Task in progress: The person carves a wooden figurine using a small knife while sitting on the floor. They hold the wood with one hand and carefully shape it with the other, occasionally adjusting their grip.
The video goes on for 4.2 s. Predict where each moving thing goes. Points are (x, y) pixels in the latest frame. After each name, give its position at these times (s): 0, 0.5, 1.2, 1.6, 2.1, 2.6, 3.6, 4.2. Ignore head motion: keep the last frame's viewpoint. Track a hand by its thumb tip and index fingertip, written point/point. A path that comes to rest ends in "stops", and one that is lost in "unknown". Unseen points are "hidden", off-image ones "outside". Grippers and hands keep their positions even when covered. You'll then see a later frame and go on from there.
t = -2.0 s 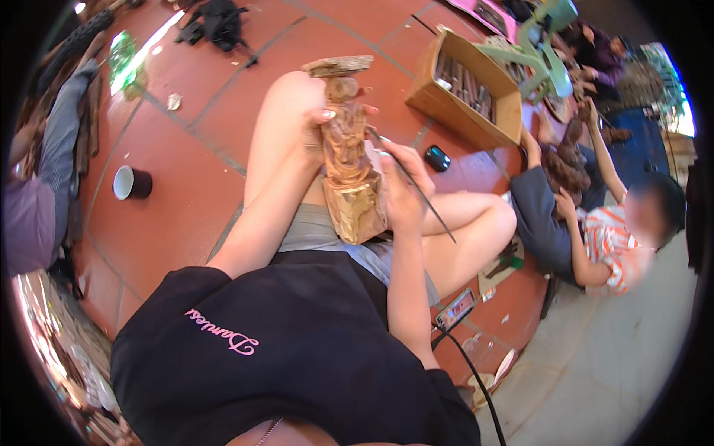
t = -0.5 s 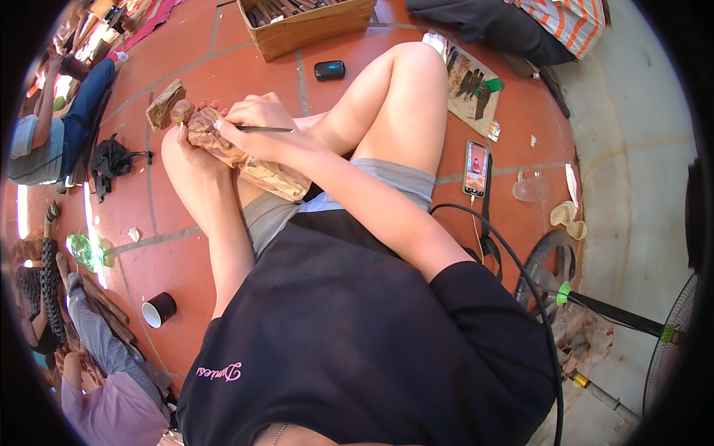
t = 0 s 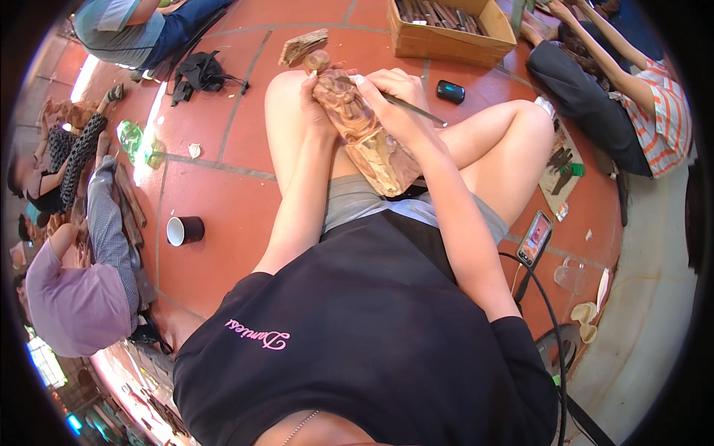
thin metal carving knife: (399, 103) (386, 100) (398, 97) (395, 99) (402, 96) (384, 94) stops

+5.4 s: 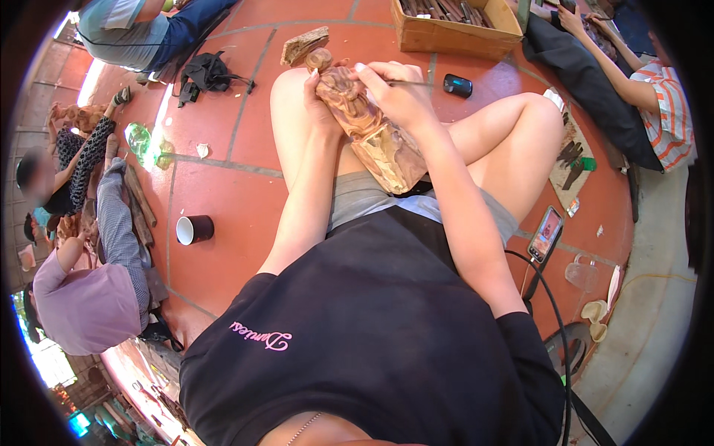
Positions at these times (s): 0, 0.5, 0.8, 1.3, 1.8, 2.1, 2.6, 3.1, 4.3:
thin metal carving knife: (394, 81) (393, 80) (391, 79) (388, 81) (392, 90) (391, 88) (400, 92) (405, 86) (398, 96)

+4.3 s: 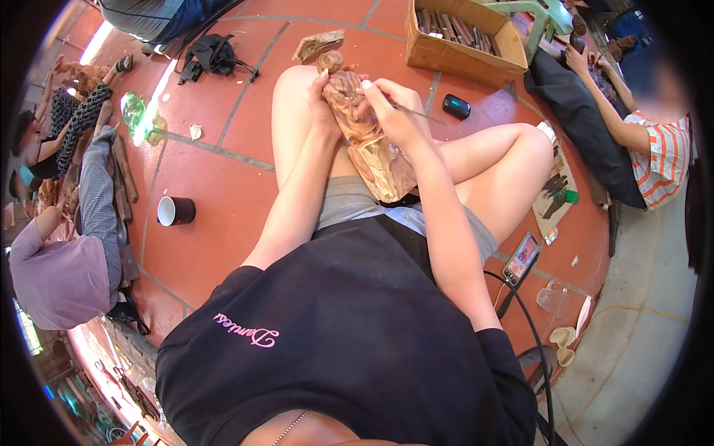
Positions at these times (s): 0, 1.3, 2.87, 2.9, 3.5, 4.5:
thin metal carving knife: (403, 108) (408, 98) (410, 89) (410, 91) (417, 99) (426, 136)
right hand: (371, 84)/(364, 96) (371, 76)/(371, 86) (377, 70)/(375, 86) (376, 71)/(374, 86) (386, 76)/(379, 94) (395, 114)/(392, 123)

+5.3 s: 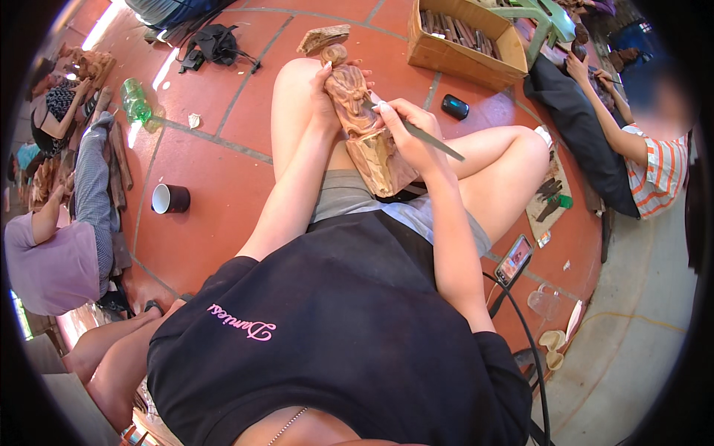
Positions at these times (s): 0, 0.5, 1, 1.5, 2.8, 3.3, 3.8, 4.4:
thin metal carving knife: (417, 132) (420, 131) (414, 132) (421, 133) (434, 124) (422, 135) stops
right hand: (385, 110)/(382, 115) (383, 109)/(383, 119) (382, 110)/(383, 118) (386, 112)/(386, 122) (400, 105)/(393, 122) (385, 114)/(390, 126) (380, 120)/(389, 131) (386, 116)/(392, 127)

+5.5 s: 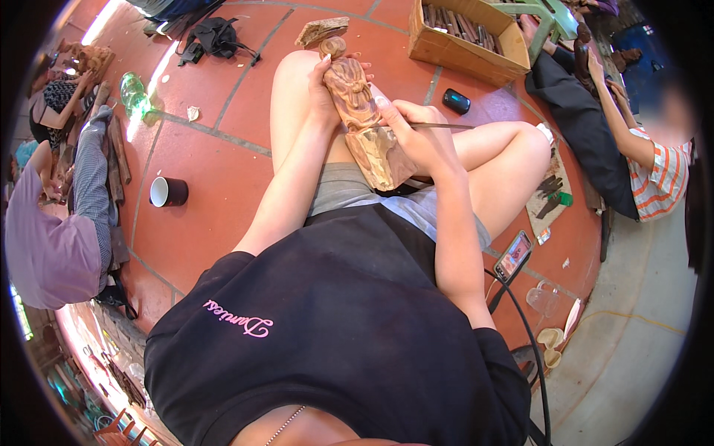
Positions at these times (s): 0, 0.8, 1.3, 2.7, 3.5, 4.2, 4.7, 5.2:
carved wooden figurine: (358, 110) (359, 111) (358, 111) (374, 103) (380, 111) (382, 116) stops
thin metal carving knife: (422, 125) (426, 126) (430, 128) (437, 120) (435, 107) (425, 136) (431, 134) (447, 113)
left hand: (325, 58)/(356, 57) (325, 58)/(355, 58) (326, 57)/(355, 59) (361, 84)/(363, 61) (377, 79)/(371, 67) (379, 75)/(379, 74) (381, 76)/(380, 75) (383, 94)/(383, 75)
right hand: (381, 107)/(393, 123) (387, 105)/(393, 119) (392, 102)/(395, 118) (414, 92)/(407, 97) (406, 96)/(402, 91) (394, 125)/(395, 110) (404, 122)/(401, 112) (417, 108)/(416, 105)

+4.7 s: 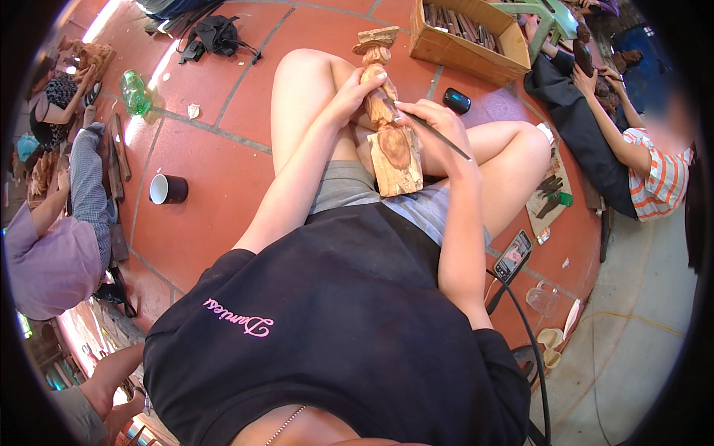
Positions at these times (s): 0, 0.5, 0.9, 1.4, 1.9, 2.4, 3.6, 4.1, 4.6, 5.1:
carved wooden figurine: (384, 114) (384, 114) (385, 114) (386, 114) (385, 115) (387, 114) (398, 119) stops
thin metal carving knife: (433, 132) (449, 111) (443, 113) (446, 119) (460, 113) (461, 110) (510, 113) (538, 234) (530, 227) (530, 229)
left hand: (382, 74)/(382, 73) (385, 92)/(385, 74) (386, 88)/(385, 73) (378, 74)/(384, 71) stops
right hand: (406, 119)/(402, 109) (419, 105)/(418, 103) (415, 107)/(414, 106) (420, 104)/(418, 100) (446, 91)/(438, 87) (449, 92)/(441, 83) (500, 101)/(528, 94) (542, 219)/(549, 243) (530, 215)/(543, 231) (531, 219)/(543, 235)

